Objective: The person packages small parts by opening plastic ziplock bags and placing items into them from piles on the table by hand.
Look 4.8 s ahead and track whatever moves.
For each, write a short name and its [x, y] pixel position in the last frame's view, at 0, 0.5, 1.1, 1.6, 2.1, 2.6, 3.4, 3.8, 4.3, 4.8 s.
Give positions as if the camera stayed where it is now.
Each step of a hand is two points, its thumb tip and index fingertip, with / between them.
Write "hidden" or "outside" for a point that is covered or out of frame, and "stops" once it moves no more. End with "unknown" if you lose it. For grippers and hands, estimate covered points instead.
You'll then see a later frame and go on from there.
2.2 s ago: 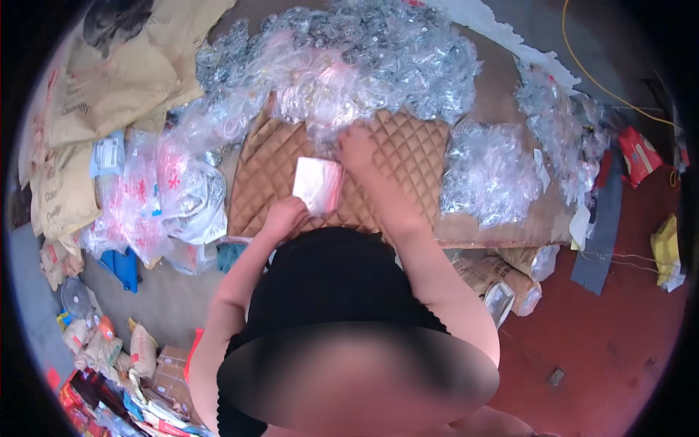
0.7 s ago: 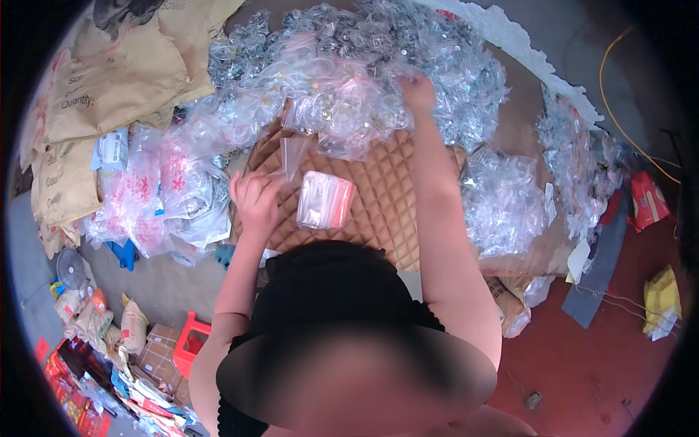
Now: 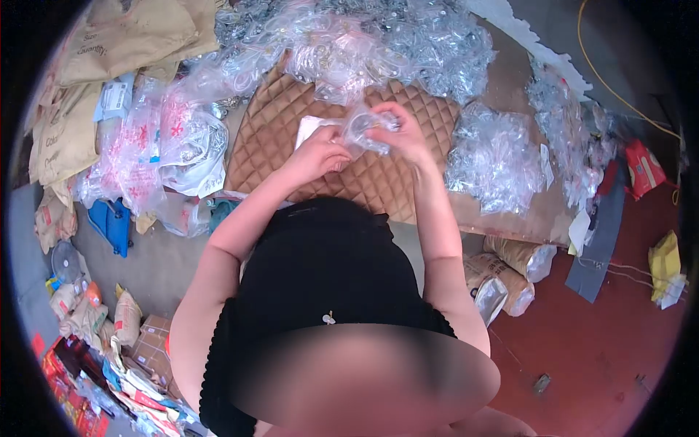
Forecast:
clear ziplock bag: [354, 131] [375, 173] [431, 172] [476, 204] hidden hidden hidden hidden hidden hidden
clear ziplock bag: hidden hidden hidden hidden [320, 154] [325, 138] [307, 90] [328, 110] [316, 121] [354, 127]
small packets of metal parts: [379, 127] [375, 174] [427, 173] [474, 203] hidden hidden hidden hidden hidden hidden
small packets of metal parts: hidden hidden hidden hidden hidden [466, 90] [424, 17] [420, 57] [417, 84] [375, 130]
left hand: [341, 158]/[348, 155] [362, 193]/[371, 190] [364, 150]/[372, 132] [321, 171]/[323, 147] [305, 163]/[305, 159] [308, 134]/[305, 133] [293, 111]/[291, 105] [317, 130]/[322, 108] [308, 132]/[311, 116] [349, 150]/[357, 144]
right hand: [373, 129]/[379, 106] [379, 185]/[383, 168] [447, 184]/[448, 176] [491, 211]/[492, 208] [509, 193]/[521, 184] [461, 91]/[467, 97] [418, 18]/[421, 17] [416, 46]/[413, 38] [412, 80]/[415, 76] [371, 135]/[372, 126]

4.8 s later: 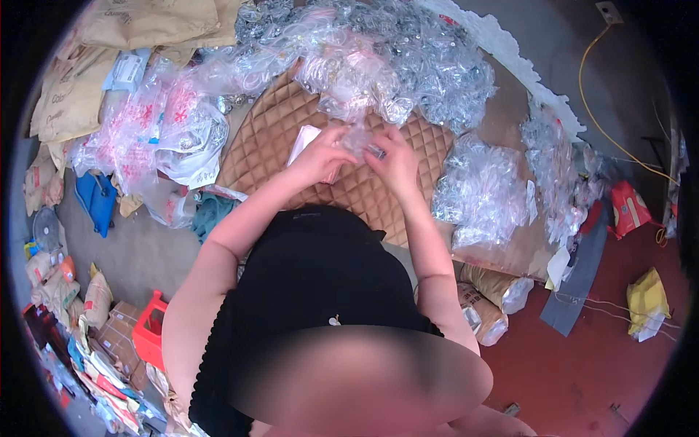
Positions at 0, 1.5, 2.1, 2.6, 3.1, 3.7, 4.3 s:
pile of filled ziplock bags: [482, 192] [482, 192] [482, 192] [492, 195] [504, 196] [514, 195] [510, 198]
clear ziplock bag: [354, 141] [374, 175] [476, 223] hidden hidden hidden hidden
small packets of metal parts: [374, 147] [373, 178] [475, 225] hidden hidden hidden hidden
left hand: [346, 163]/[355, 158] [363, 177]/[373, 172] [315, 182]/[325, 159] [312, 181]/[323, 158] [314, 178]/[328, 157] [310, 175]/[310, 169] [299, 145]/[300, 141]
right hand: [369, 152]/[371, 143] [386, 197]/[388, 190] [470, 231]/[479, 221] [444, 202]/[449, 188] [484, 197]/[489, 187] [471, 161]/[480, 146] [457, 132]/[462, 126]

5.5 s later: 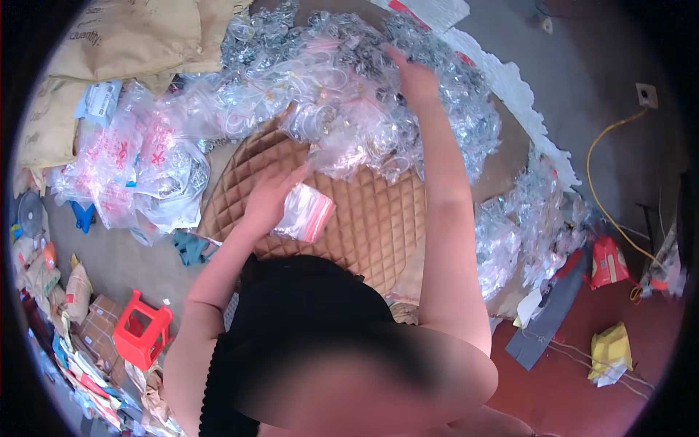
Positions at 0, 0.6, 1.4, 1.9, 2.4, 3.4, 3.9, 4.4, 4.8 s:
clear ziplock bag: [309, 164] [333, 170] [361, 270] [394, 267] hidden hidden hidden hidden hidden
clear ziplock bag: hidden hidden hidden hidden hidden [301, 211] [273, 175] [332, 174] [342, 248]
small packets of metal parts: [395, 60] [409, 145] [359, 271] [389, 267] hidden hidden hidden hidden hidden
small packets of metal parts: hidden hidden hidden hidden hidden [441, 119] [395, 62] [395, 188] [344, 253]
left hand: [287, 194]/[305, 167] [320, 190]/[328, 183] [350, 283]/[357, 281] [337, 239]/[348, 223] [288, 239]/[288, 234] [287, 198]/[287, 197] [281, 190]/[273, 182] [309, 203]/[326, 186] [336, 265]/[345, 261]
right hand: [405, 76]/[392, 50] [409, 153]/[406, 130] [389, 296]/[389, 276] [408, 277]/[404, 268] [423, 209]/[428, 206] [435, 117]/[445, 107] [387, 68]/[403, 62] [391, 181]/[398, 159] [346, 250]/[339, 239]

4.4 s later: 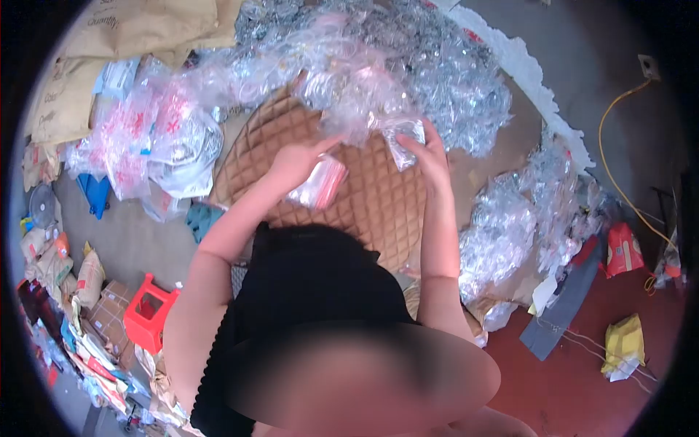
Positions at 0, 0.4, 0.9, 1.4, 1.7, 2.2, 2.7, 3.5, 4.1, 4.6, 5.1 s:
clear ziplock bag: [342, 131] [352, 203] [377, 219] [373, 215] [454, 215] hidden hidden hidden hidden hidden hidden
clear ziplock bag: hidden hidden hidden hidden hidden hidden [311, 172] [306, 110] [359, 160] [364, 218] [359, 211]
small packets of metal parts: [404, 142] [354, 209] [376, 221] [369, 219] [451, 216] hidden hidden hidden hidden hidden hidden
small packets of metal parts: hidden hidden hidden hidden hidden [422, 122] [419, 146] [402, 49] [399, 136] [367, 221] [353, 213]
left hand: [319, 159]/[336, 143] [346, 222]/[354, 217] [363, 230]/[370, 228] [379, 199]/[387, 197] [313, 205]/[318, 187] [298, 198]/[302, 195] [309, 159]/[308, 157] [284, 132]/[291, 119] [354, 182]/[364, 177] [361, 237]/[368, 235] [351, 215]/[360, 216]
right hand: [400, 134]/[407, 115] [356, 205]/[349, 193] [382, 237]/[381, 217] [387, 226]/[384, 215] [467, 231]/[465, 222] [415, 128]/[423, 122] [418, 132]/[419, 126] [399, 48]/[399, 35] [397, 139]/[403, 131] [372, 219]/[373, 210] [390, 230]/[396, 208]

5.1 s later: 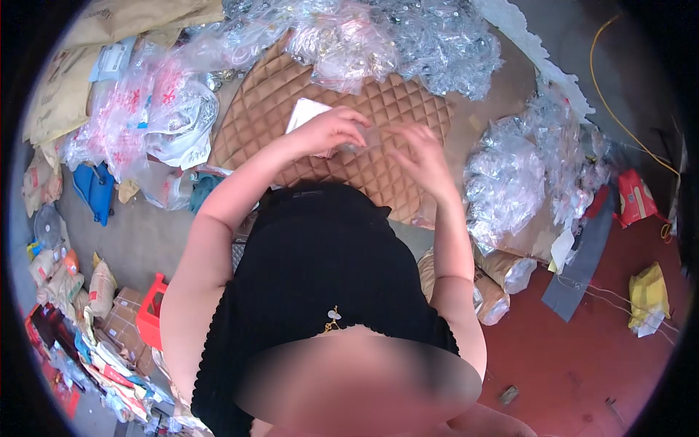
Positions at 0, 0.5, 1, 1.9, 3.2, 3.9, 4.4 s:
clear ziplock bag: [359, 139] [472, 148] hidden hidden hidden hidden hidden
clear ziplock bag: hidden hidden hidden [314, 96] [356, 125] [361, 140] [454, 160]
small packets of metal parts: [354, 142] [467, 147] hidden hidden hidden hidden hidden
small packets of metal parts: hidden hidden hidden [382, 18] [376, 122] [358, 138] [447, 158]
left hand: [352, 144]/[361, 144] [316, 144]/[324, 123] [304, 149]/[301, 147] [314, 98]/[305, 96] [348, 150]/[360, 145] [349, 158]/[360, 155] [329, 137]/[342, 113]
right hand: [394, 148]/[396, 125] [487, 172]/[489, 170] [431, 81]/[426, 66] [376, 24]/[387, 15] [384, 119]/[378, 113] [396, 140]/[399, 123] [472, 168]/[474, 163]

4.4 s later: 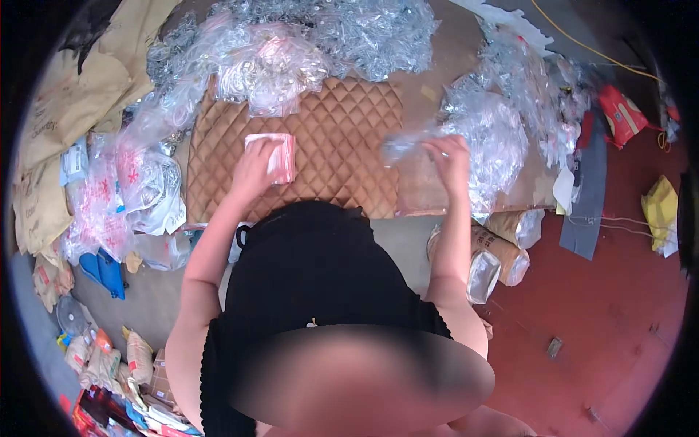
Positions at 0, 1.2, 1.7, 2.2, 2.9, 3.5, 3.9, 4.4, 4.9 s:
clear ziplock bag: hidden [258, 148] [243, 144] [236, 117] [244, 138] [308, 165] [311, 162] [302, 162] [445, 134]
small packets of metal parts: hidden [342, 47] [313, 14] [323, 62] [340, 84] [318, 151] [315, 163] [299, 164] [442, 136]
left hand: [277, 167]/[280, 141] [238, 139]/[239, 136] [239, 134]/[229, 137] [230, 138]/[231, 114] [237, 142]/[238, 134] [295, 188]/[302, 182] [298, 190]/[306, 185] [295, 156]/[302, 156] [274, 187]/[273, 171]
right hand: [427, 147]/[428, 142] [322, 40]/[335, 34] [308, 17]/[315, 6] [310, 64]/[310, 54] [333, 81]/[331, 76] [310, 155]/[303, 147] [313, 178]/[300, 148] [329, 172]/[316, 161] [461, 142]/[468, 137]

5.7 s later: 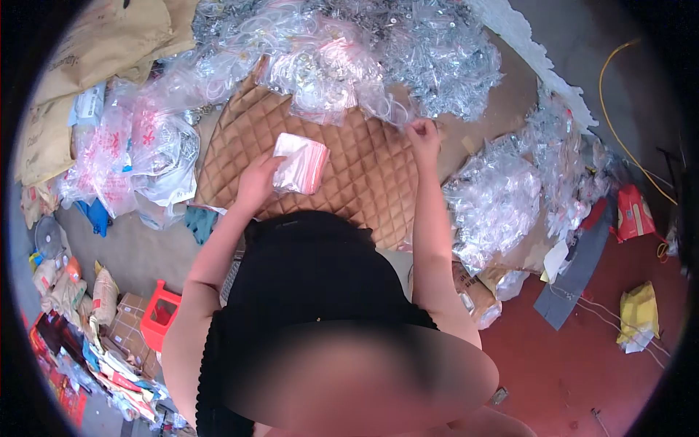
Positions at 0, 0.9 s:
clear ziplock bag: [295, 164] [267, 158]
small packets of metal parts: [412, 122] [416, 164]
left hand: [274, 173]/[283, 161] [274, 156]/[265, 154]
right hand: [405, 127]/[411, 122] [422, 173]/[426, 168]

